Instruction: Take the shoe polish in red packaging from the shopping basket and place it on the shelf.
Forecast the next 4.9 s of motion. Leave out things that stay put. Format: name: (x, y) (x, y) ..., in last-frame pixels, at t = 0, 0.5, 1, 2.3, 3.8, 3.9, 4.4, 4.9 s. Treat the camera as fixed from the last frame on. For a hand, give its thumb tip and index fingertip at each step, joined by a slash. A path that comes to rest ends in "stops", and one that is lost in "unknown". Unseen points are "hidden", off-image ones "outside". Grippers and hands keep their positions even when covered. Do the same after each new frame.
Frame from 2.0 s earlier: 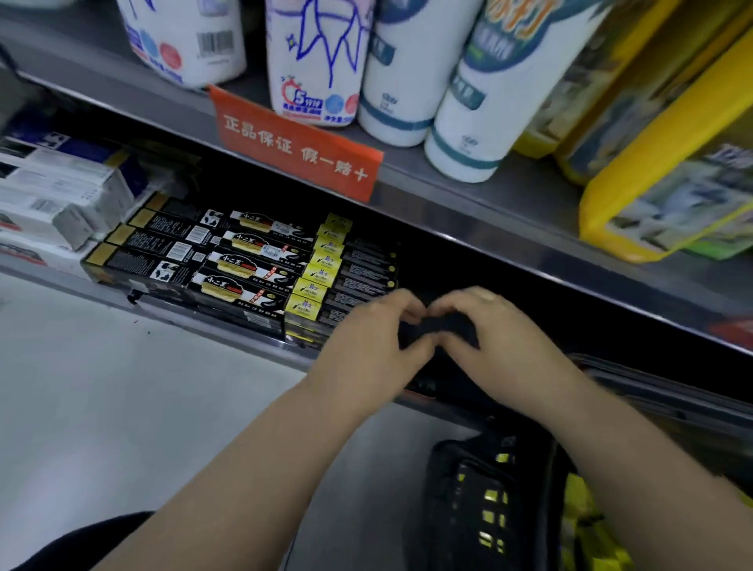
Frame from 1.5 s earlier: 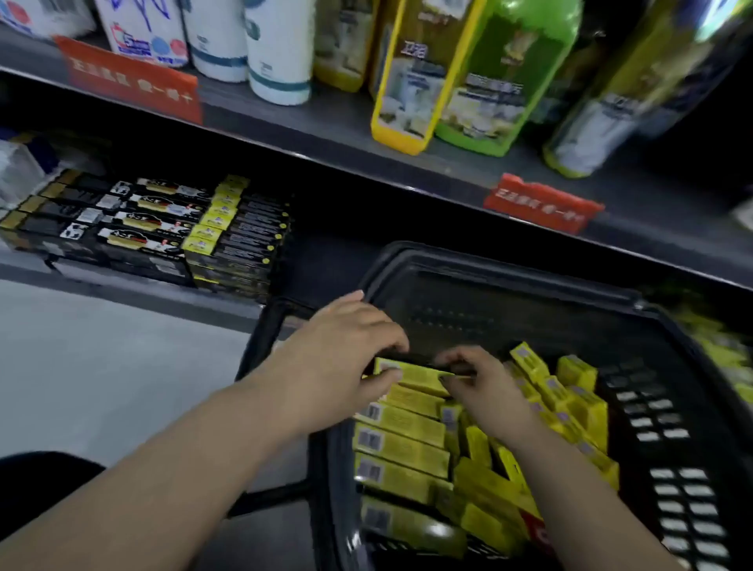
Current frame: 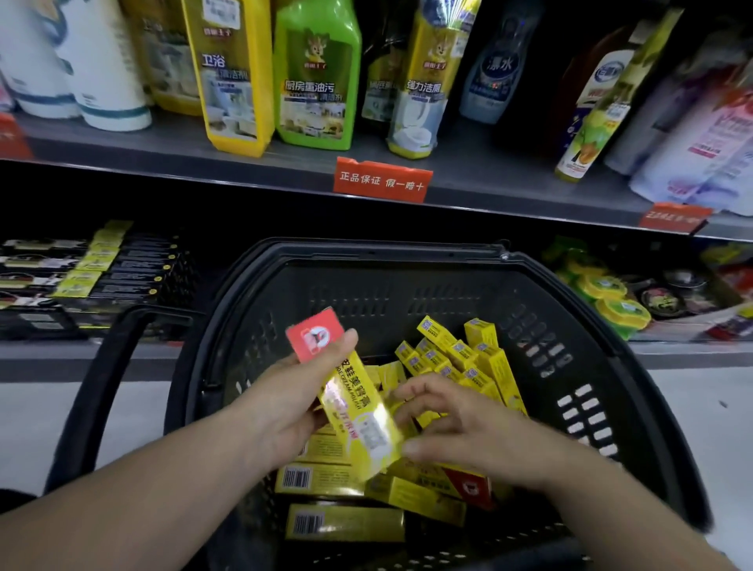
yellow and red shoe polish box: (347, 394) (359, 392) (319, 399) (261, 343) (57, 332) (25, 330) (19, 325) (16, 317)
yellow and red shoe polish box: hidden (517, 445) (347, 374) (300, 334) (91, 297) (71, 300) (64, 306) (60, 301)
yellow and red shoe polish box: hidden hidden hidden (347, 299) (211, 274) (203, 275) (222, 282) (231, 325)
left hand: (364, 338)/(361, 357) (343, 338)/(357, 359) (328, 322)/(352, 349) (285, 268)/(303, 291) (45, 244)/(81, 274) (34, 245)/(61, 278) (52, 252)/(51, 282) (58, 258)/(52, 270)
right hand: (396, 449)/(393, 403) (496, 407)/(513, 410) (359, 460)/(344, 384) (319, 374)/(371, 337) (202, 284)/(208, 233) (197, 281)/(198, 249) (218, 267)/(236, 250) (245, 317)/(242, 308)

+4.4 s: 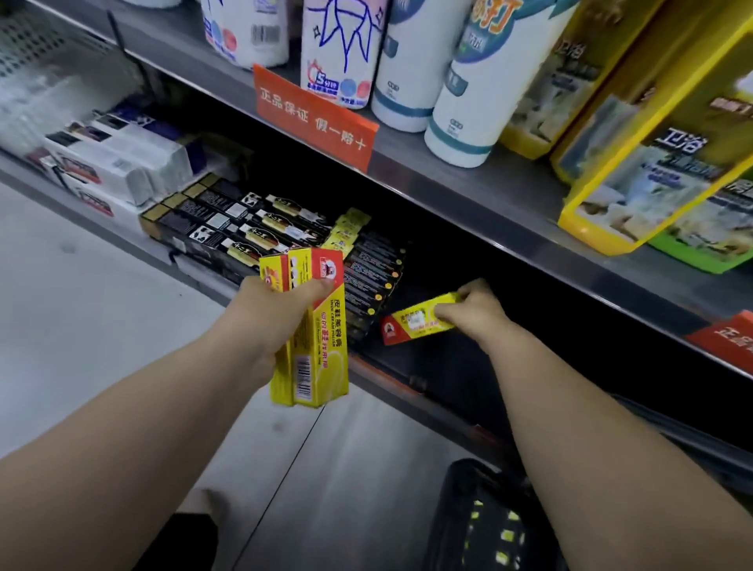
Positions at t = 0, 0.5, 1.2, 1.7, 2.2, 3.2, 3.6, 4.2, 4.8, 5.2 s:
yellow and red shoe polish box: (280, 332) (284, 328) (291, 335) (329, 339) (328, 356) (315, 328) (325, 322) (369, 319) (323, 322) (319, 322)
yellow and red shoe polish box: (319, 326) (321, 325) (330, 324) (375, 324) (435, 326) (433, 326) (415, 344) stops
yellow and red shoe polish box: (425, 318) (405, 354) (407, 359) (401, 363) (385, 372) stops
left hand: (336, 274)/(313, 290) (336, 279)/(325, 287) (336, 273)/(331, 294) (345, 269)/(366, 293) (340, 296)/(341, 319) (323, 281)/(322, 282) (318, 273)/(316, 279) (348, 275)/(337, 274) (323, 280)/(311, 272) (319, 280)/(303, 268)
right hand: (434, 308)/(454, 292) (429, 364)/(426, 348) (408, 361)/(428, 337) (347, 317)/(350, 287) (427, 299)/(416, 264) (417, 328)/(431, 303) (435, 390)/(446, 324) (377, 337)/(371, 304) (412, 350)/(426, 314) (402, 369)/(424, 337)

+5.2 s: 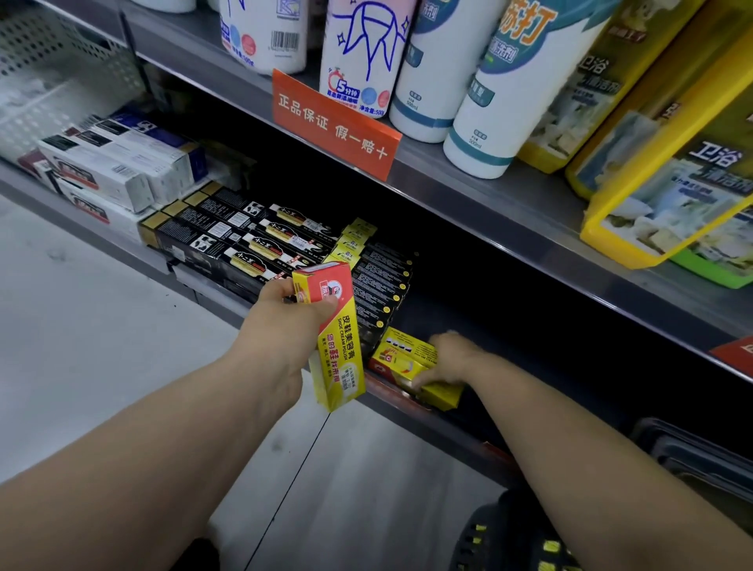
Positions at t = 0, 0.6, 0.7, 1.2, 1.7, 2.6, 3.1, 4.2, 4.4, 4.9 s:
yellow and red shoe polish box: (332, 336) (383, 358) (382, 359) (328, 340) (343, 329) (430, 337) (468, 326) (425, 337) stops
yellow and red shoe polish box: (421, 358) (477, 353) (474, 361) (456, 335) (419, 362) (418, 354) stops
left hand: (333, 291)/(315, 279) (377, 306)/(366, 312) (380, 307)/(368, 312) (328, 293)/(313, 286) (311, 281)/(330, 286) (413, 300)/(397, 269) (376, 307)/(389, 292) (567, 433)/(589, 439) outside outside
right hand: (409, 384)/(430, 351) (471, 340)/(441, 356) (467, 338)/(430, 358) (447, 343)/(459, 327) (425, 401)/(425, 344) (443, 346)/(409, 364) (474, 343)/(482, 314) (557, 376)/(539, 362) outside/(743, 559) outside

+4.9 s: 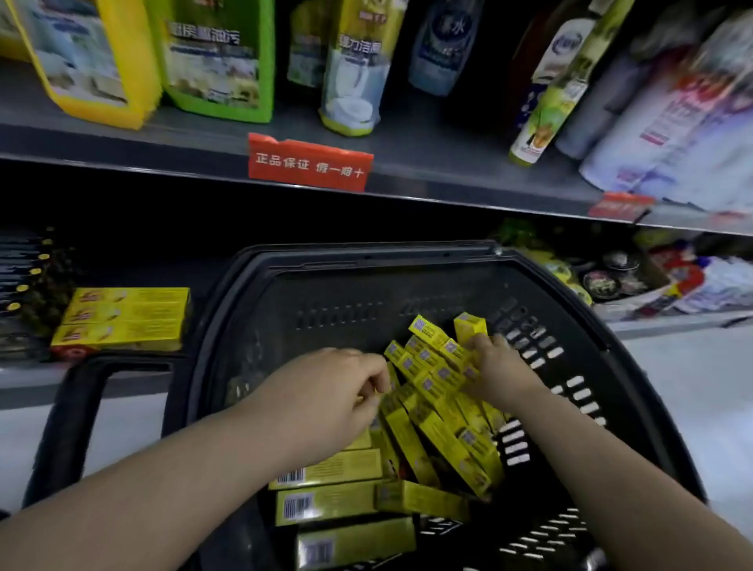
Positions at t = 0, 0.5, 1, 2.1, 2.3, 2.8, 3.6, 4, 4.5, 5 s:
yellow and red shoe polish box: (480, 383) (486, 389) (397, 398) (377, 382) (378, 392) (360, 391) (144, 332) outside outside outside
yellow and red shoe polish box: hidden hidden hidden (415, 396) (410, 399) (386, 393) (257, 334) outside outside outside
yellow and red shoe polish box: hidden hidden hidden hidden hidden (485, 461) (324, 358) (97, 285) (139, 248) (140, 283)
left hand: (392, 382)/(402, 379) (376, 407)/(388, 408) (425, 436)/(405, 373) (384, 372)/(391, 366) (425, 416)/(398, 371) (390, 400)/(374, 384) (246, 387)/(266, 344) outside outside outside
right hand: (459, 385)/(468, 343) (476, 397)/(484, 349) (409, 312)/(401, 333) (432, 328)/(429, 301) (420, 321)/(417, 340) (470, 469)/(483, 444) (330, 229)/(338, 296) (126, 216)/(162, 260) (128, 226)/(183, 228) (166, 290)/(174, 276)

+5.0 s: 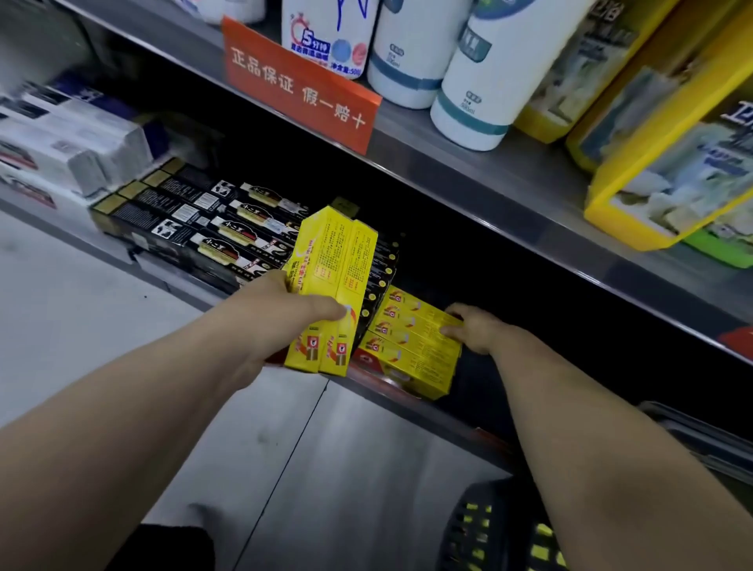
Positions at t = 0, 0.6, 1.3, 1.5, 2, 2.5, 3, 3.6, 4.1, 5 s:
yellow and red shoe polish box: (315, 291) (354, 306) (347, 288) (350, 288) (357, 289) (446, 289) (430, 287) stops
yellow and red shoe polish box: (348, 299) (390, 318) (446, 294) (429, 296) stops
left hand: (349, 308)/(331, 297) (383, 333)/(374, 317) (364, 293)/(323, 277) (362, 291)/(326, 274) (370, 307)/(335, 274) (376, 317)/(365, 270) (390, 318)/(391, 292) (647, 463)/(652, 441) outside outside
right hand: (440, 330)/(443, 315) (393, 285)/(388, 251) (461, 276)/(462, 292) (440, 293)/(449, 306) (390, 305)/(396, 216) (444, 291)/(458, 270) (435, 295)/(433, 274) (615, 412)/(606, 393) outside outside

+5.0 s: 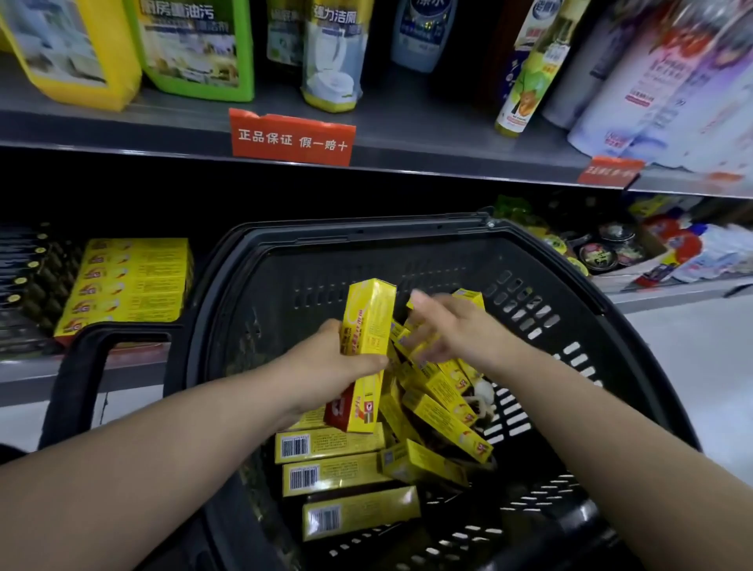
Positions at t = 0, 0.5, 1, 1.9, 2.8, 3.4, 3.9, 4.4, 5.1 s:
yellow and red shoe polish box: (362, 356) (353, 346) (367, 337) outside outside (1, 291) (140, 308) (118, 310) (18, 293)
yellow and red shoe polish box: (448, 426) (456, 423) (408, 335) (80, 254) (143, 233) (130, 231) (117, 230) stops
left hand: (389, 359)/(367, 337) (378, 342)/(361, 327) (402, 338)/(385, 323) outside outside (5, 296)/outside outside outside (98, 288)/(107, 267)
right hand: (403, 301)/(404, 327) (421, 404)/(448, 388) (400, 278)/(386, 303) (85, 231)/(107, 232) (165, 232)/(157, 222) (58, 288)/(1, 236) (160, 308)/(154, 264) (148, 311)/(135, 282) (118, 269)/(103, 244)

